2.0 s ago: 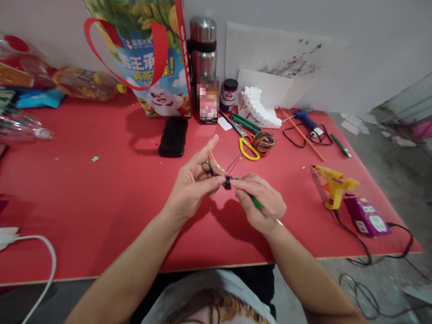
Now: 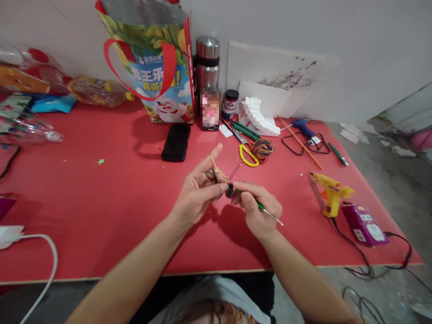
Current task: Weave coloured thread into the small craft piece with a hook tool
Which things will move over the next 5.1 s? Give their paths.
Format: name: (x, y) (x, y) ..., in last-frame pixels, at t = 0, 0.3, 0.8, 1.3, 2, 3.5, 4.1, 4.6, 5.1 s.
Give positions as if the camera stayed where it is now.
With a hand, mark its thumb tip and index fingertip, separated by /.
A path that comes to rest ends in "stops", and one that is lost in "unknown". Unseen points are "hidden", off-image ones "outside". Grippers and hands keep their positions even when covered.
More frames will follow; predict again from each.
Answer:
green-handled crochet hook: (258, 204) (258, 207) (257, 205) (255, 205) (250, 209) (244, 208) (240, 206) (242, 208) (242, 209)
small multicoloured crochet piece: (230, 190) (227, 188) (223, 185) (228, 191) (222, 192) (227, 194) (225, 193) (228, 191) (223, 194)
left hand: (233, 186)/(222, 145) (228, 184)/(217, 143) (222, 180)/(215, 145) (230, 186)/(216, 145) (223, 188)/(217, 146) (228, 189)/(222, 146) (227, 188)/(227, 154) (228, 188)/(223, 152) (228, 186)/(227, 154)
right hand: (241, 193)/(233, 185) (242, 194)/(232, 185) (242, 195)/(232, 186) (240, 194)/(230, 186) (235, 203)/(225, 188) (233, 201)/(226, 173) (227, 200)/(224, 177) (227, 204)/(230, 182) (229, 199)/(224, 187)

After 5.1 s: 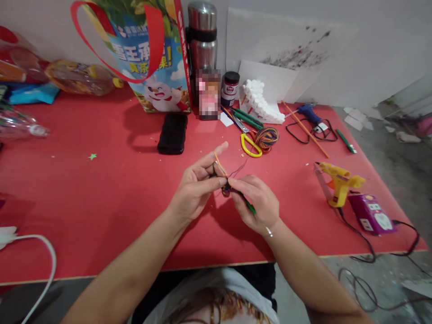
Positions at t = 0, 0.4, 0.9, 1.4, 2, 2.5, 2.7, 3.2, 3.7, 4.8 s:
green-handled crochet hook: (248, 205) (244, 204) (252, 200) (258, 195) (256, 192) (254, 195) (254, 196) (257, 196) (259, 197) (261, 197)
small multicoloured crochet piece: (226, 188) (227, 188) (222, 185) (224, 185) (224, 185) (225, 184) (226, 184) (221, 182) stops
left hand: (232, 180)/(230, 145) (233, 179)/(229, 145) (228, 179)/(227, 141) (229, 178)/(228, 142) (230, 177)/(228, 143) (231, 177)/(226, 141) (230, 175)/(224, 140) (227, 174)/(224, 138) stops
right hand: (233, 194)/(227, 182) (230, 194)/(228, 179) (234, 195)/(228, 179) (236, 190)/(232, 177) (240, 188)/(234, 173) (239, 191)/(232, 174) (239, 190)/(232, 174) (242, 190)/(233, 176) (241, 191)/(235, 179) (245, 191)/(235, 185)

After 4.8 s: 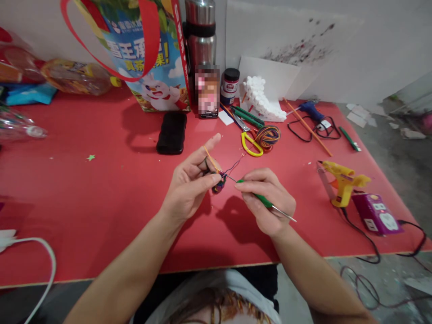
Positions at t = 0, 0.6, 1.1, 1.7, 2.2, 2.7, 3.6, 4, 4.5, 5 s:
green-handled crochet hook: (262, 199) (267, 199) (265, 196) (266, 197) (265, 195) (266, 196) (272, 197) (270, 197) (276, 192) (279, 191)
small multicoloured crochet piece: (219, 183) (218, 182) (216, 182) (215, 183) (215, 183) (214, 184) (216, 187) (216, 184) (218, 188) (229, 189)
left hand: (225, 176)/(221, 138) (224, 176)/(224, 140) (218, 174)/(224, 145) (216, 175)/(222, 145) (217, 175)/(221, 145) (218, 175)/(218, 143) (221, 179)/(226, 145) (220, 177)/(220, 142) (226, 183)/(232, 153) (230, 184)/(230, 147)
right hand: (246, 193)/(235, 187) (248, 194)/(239, 185) (248, 192)/(241, 182) (247, 193)/(241, 185) (248, 192)/(242, 184) (247, 192)/(240, 186) (251, 194)/(244, 188) (250, 193)/(242, 187) (259, 191)/(255, 185) (261, 190)/(257, 184)

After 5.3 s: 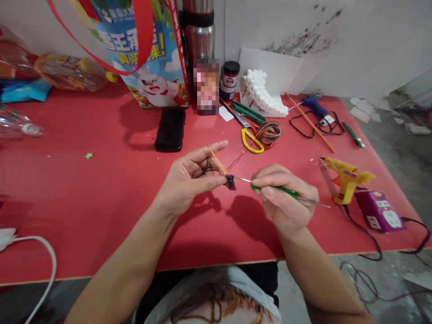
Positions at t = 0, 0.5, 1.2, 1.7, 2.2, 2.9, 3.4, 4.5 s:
green-handled crochet hook: (281, 190) (279, 194) (277, 197) (272, 199) (272, 199) (274, 184) (263, 179) (265, 177)
small multicoloured crochet piece: (230, 182) (220, 187) (218, 187) (217, 187) (217, 186) (222, 183) (232, 179) (230, 173)
left hand: (229, 180)/(226, 143) (224, 182)/(229, 148) (222, 182)/(229, 152) (222, 182)/(230, 152) (220, 185)/(232, 152) (225, 180)/(229, 146) (233, 178)/(236, 153) (230, 169)/(220, 166)
right hand: (262, 186)/(258, 182) (258, 192)/(250, 189) (255, 194)/(247, 194) (253, 196)/(242, 196) (253, 195)/(241, 197) (262, 185)/(256, 182) (257, 177)/(254, 172) (255, 172)/(250, 166)

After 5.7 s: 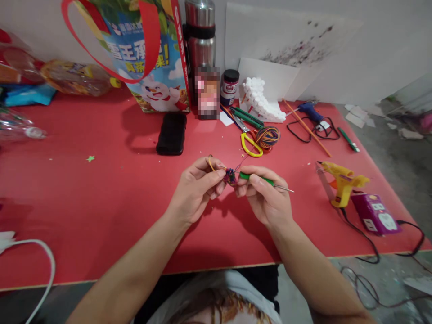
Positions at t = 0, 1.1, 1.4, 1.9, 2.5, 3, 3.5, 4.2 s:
left hand: (229, 172)/(221, 170) (230, 168)/(223, 170) (233, 168)/(224, 170) (228, 169)/(220, 170) (223, 165)/(216, 166) (229, 170)/(222, 169) (222, 166)/(216, 168) (221, 163)/(215, 167)

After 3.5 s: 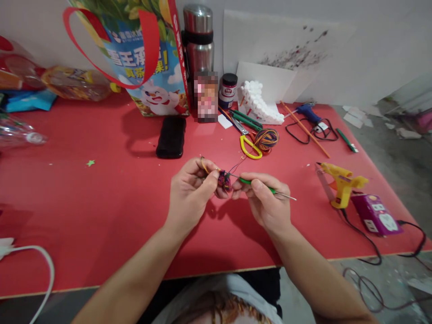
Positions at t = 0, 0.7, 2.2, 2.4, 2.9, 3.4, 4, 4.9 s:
green-handled crochet hook: (260, 186) (262, 188) (270, 185) (270, 186) (270, 186) (270, 186) (267, 185) (262, 182)
small multicoloured crochet piece: (224, 180) (223, 178) (226, 186) (226, 189) (224, 193) (225, 191) (235, 187) (234, 180)
left hand: (221, 169)/(216, 171) (221, 167)/(214, 170) (225, 173)/(222, 176) (227, 176)/(222, 178) (230, 178)/(224, 183) (229, 176)/(223, 180) (236, 182)/(227, 178) (234, 177)/(230, 169)
right hand: (251, 182)/(244, 176) (252, 184)/(244, 177) (258, 180)/(255, 178) (258, 181)/(256, 179) (260, 182)/(256, 181) (260, 182)/(255, 181) (257, 179)/(253, 177) (250, 178)/(248, 172)

